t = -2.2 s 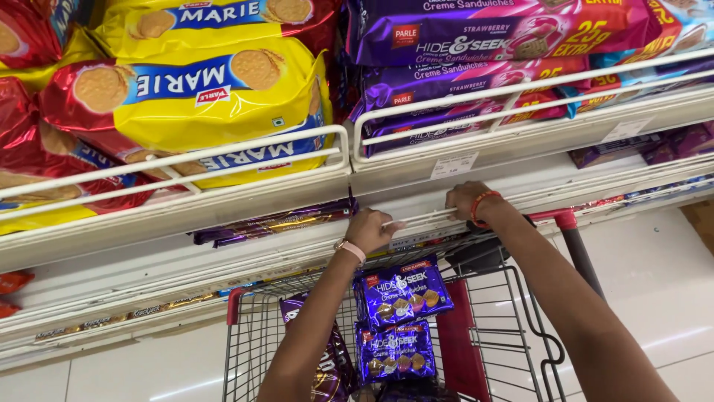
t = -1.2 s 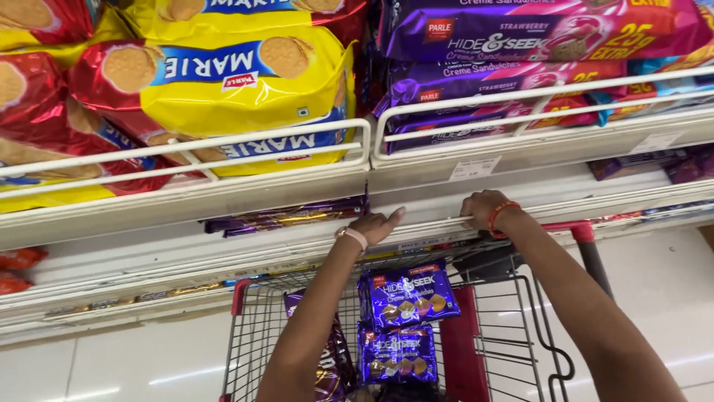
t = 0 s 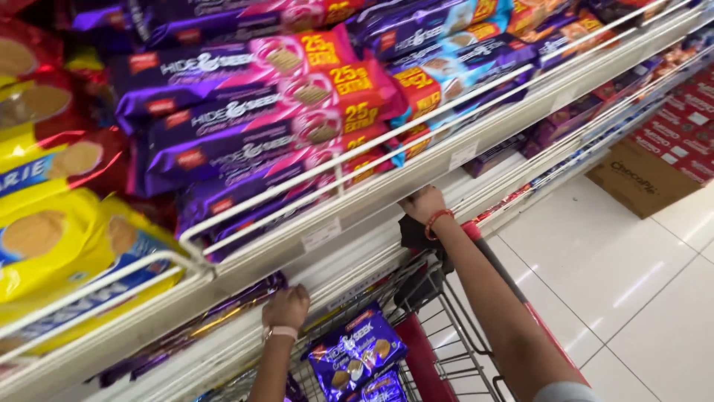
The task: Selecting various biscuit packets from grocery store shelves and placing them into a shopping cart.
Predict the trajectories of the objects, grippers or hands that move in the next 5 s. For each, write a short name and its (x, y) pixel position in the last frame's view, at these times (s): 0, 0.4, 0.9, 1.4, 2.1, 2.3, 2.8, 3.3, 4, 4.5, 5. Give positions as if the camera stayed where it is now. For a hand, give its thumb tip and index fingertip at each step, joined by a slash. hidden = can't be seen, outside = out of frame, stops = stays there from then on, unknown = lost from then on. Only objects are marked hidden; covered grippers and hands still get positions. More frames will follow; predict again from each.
black cloth: (422, 259) (412, 257) (387, 292) (375, 401) outside outside (459, 209) (447, 216) (420, 223) (365, 249) (305, 292)
left hand: (299, 284)/(300, 299) (298, 276)/(297, 292) (335, 284)/(325, 269) (349, 321)/(346, 306) outside (378, 400)/outside (293, 316)/(279, 310) (291, 322)/(286, 321) (288, 322)/(284, 326) (310, 316)/(301, 315) outside
right hand: (395, 199)/(399, 197) (377, 217)/(379, 218) (348, 283)/(366, 302) outside outside/(398, 383) (400, 384)/(393, 355) (489, 164)/(498, 149) (419, 228)/(418, 186) (377, 236)/(364, 226) (343, 289)/(326, 274) (264, 324)/(267, 320)

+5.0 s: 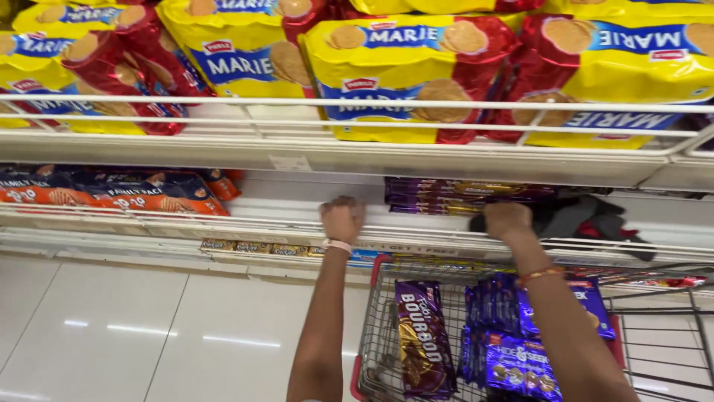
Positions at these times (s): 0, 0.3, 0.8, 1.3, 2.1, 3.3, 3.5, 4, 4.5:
black cloth: (563, 220) (461, 220) (280, 200) (474, 261) (338, 243) (330, 224) (331, 227) (347, 211) (360, 221)
left hand: (362, 201)/(358, 206) (332, 197)/(324, 188) (279, 215)/(246, 195) (301, 213)/(287, 206) (291, 238)/(273, 234) (299, 218)/(288, 203) (298, 223)/(285, 210) (292, 205)/(285, 198) (355, 242)/(342, 221)
right hand: (493, 224)/(492, 223) (378, 219)/(381, 215) (304, 191)/(310, 180) (503, 267)/(516, 239) (306, 221)/(296, 211) (307, 217)/(292, 206) (308, 209)/(291, 195) (354, 205)/(339, 195) (379, 246)/(363, 226)

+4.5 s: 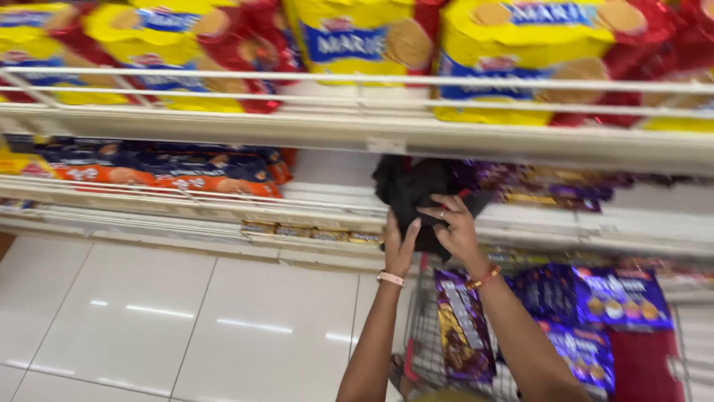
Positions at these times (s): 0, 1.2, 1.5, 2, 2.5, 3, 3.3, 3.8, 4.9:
black cloth: (424, 201) (532, 339) (527, 299) (605, 355) (665, 302) (622, 276) (600, 312) (696, 283) (522, 331)
left hand: (421, 221)/(404, 201) (483, 286)/(478, 284) (541, 338)/(547, 328) (580, 315)/(573, 295) (563, 260)/(558, 255) (519, 249)/(548, 249) (534, 242)/(553, 242) (560, 250)/(577, 250) (500, 305)/(487, 292)
right hand: (441, 226)/(426, 206) (577, 327)/(573, 333) (527, 344)/(527, 327) (569, 347)/(575, 317) (623, 270)/(664, 259) (552, 273)/(554, 263) (627, 307)/(613, 294) (628, 260)/(662, 250) (637, 291)/(656, 290)

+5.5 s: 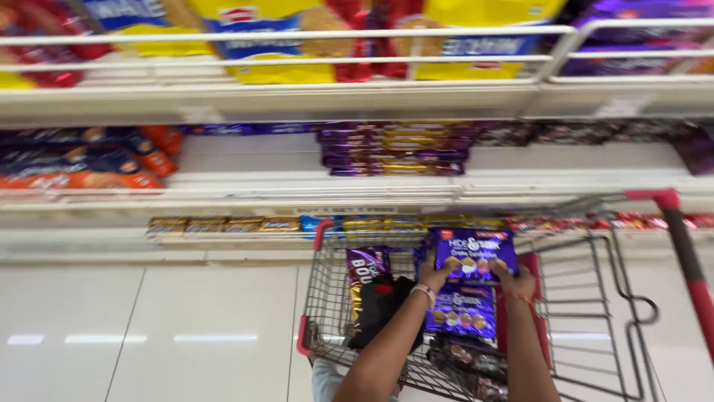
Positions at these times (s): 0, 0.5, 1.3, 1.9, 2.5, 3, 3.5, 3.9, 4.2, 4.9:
black cloth: (385, 315) (385, 315) (385, 315) (385, 315) (385, 315) (385, 315) (371, 337) (402, 301) (396, 303) (400, 307)
purple Hide & Seek biscuit packet: (474, 256) (341, 217) (212, 162) (205, 167) (194, 171) (193, 181) stops
purple Hide & Seek biscuit packet: hidden (452, 257) (452, 257) (452, 257) (452, 257) (452, 257) (452, 257) (430, 253) (435, 254) (446, 259)
left hand: (452, 262)/(445, 247) (341, 231)/(331, 211) (216, 159)/(217, 150) (218, 181)/(195, 152) (250, 186)/(241, 169) (372, 280)/(378, 265) (370, 330)/(378, 319) (428, 269)/(422, 254) (440, 275)/(429, 254) (431, 269)/(421, 251)
right hand: (489, 264)/(503, 267) (392, 228)/(399, 219) (257, 178)/(268, 161) (248, 181)/(256, 167) (246, 172)/(255, 165) (376, 275)/(378, 269) (387, 338)/(387, 337) (485, 273)/(490, 267) (450, 265)/(480, 260) (441, 262)/(461, 250)

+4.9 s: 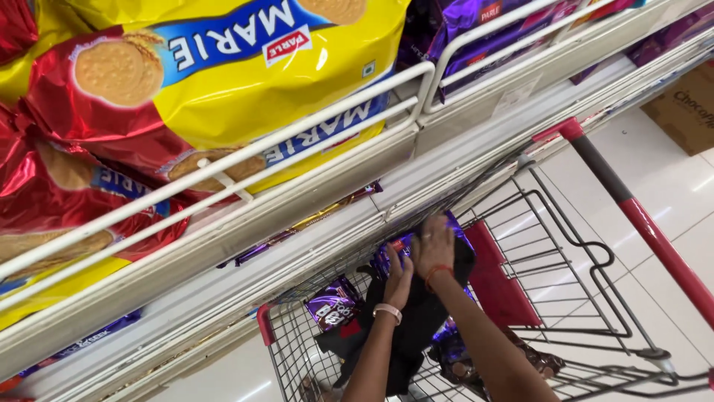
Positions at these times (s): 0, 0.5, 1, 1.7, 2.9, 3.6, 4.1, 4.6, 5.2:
black cloth: (402, 313) (391, 313) (368, 325) (371, 317) (371, 317) (371, 317) (371, 317) (348, 325) (404, 298)
purple Hide & Seek biscuit packet: (422, 243) (414, 240) (427, 241) (424, 257) (182, 264) (189, 259) (160, 265) (134, 280) (134, 280)
purple Hide & Seek biscuit packet: hidden hidden hidden (422, 235) (422, 235) (422, 235) (422, 235) (422, 235) (387, 245)
left hand: (410, 257)/(390, 241) (418, 252)/(392, 235) (419, 257)/(391, 233) (415, 280)/(381, 251) (189, 286)/(155, 255) (190, 263)/(168, 245) (173, 287)/(153, 252) (321, 306)/(321, 289) (373, 261)/(360, 251)
right hand: (414, 241)/(426, 218) (424, 235)/(435, 215) (428, 292)/(425, 275) (450, 271)/(457, 265) (223, 255)/(234, 228) (223, 235)/(225, 234) (200, 245)/(195, 236) (352, 291)/(361, 272) (418, 229)/(430, 216)

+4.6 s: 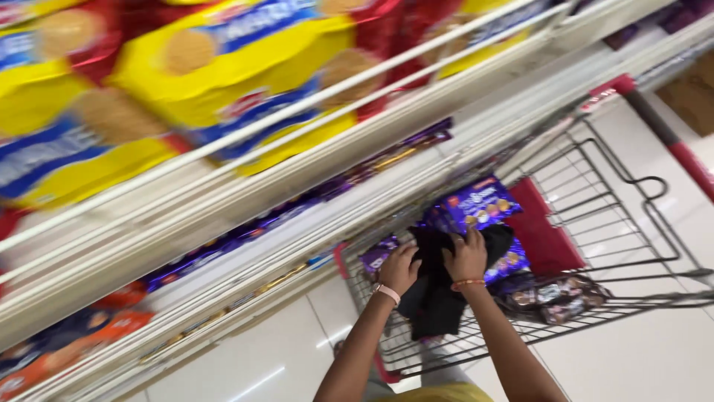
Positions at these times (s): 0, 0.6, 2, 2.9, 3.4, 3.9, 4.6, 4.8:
black cloth: (437, 281) (482, 261) (480, 253) (481, 289) stops
purple Hide & Seek biscuit packet: (477, 207) (463, 214) (474, 210) (475, 233) (491, 253) (288, 266) (187, 260) (187, 257)
left hand: (417, 261)/(415, 247) (456, 225)/(437, 220) (433, 217)/(425, 218) (472, 247)/(441, 240) (464, 266)/(448, 249) (267, 317)/(245, 300) (167, 290)/(111, 278) (167, 279)/(107, 283)
right hand: (442, 250)/(452, 232) (494, 199)/(505, 188) (451, 235)/(446, 213) (498, 238)/(509, 229) (517, 266)/(527, 254) (339, 276)/(347, 260) (213, 256)/(217, 228) (214, 256)/(214, 221)

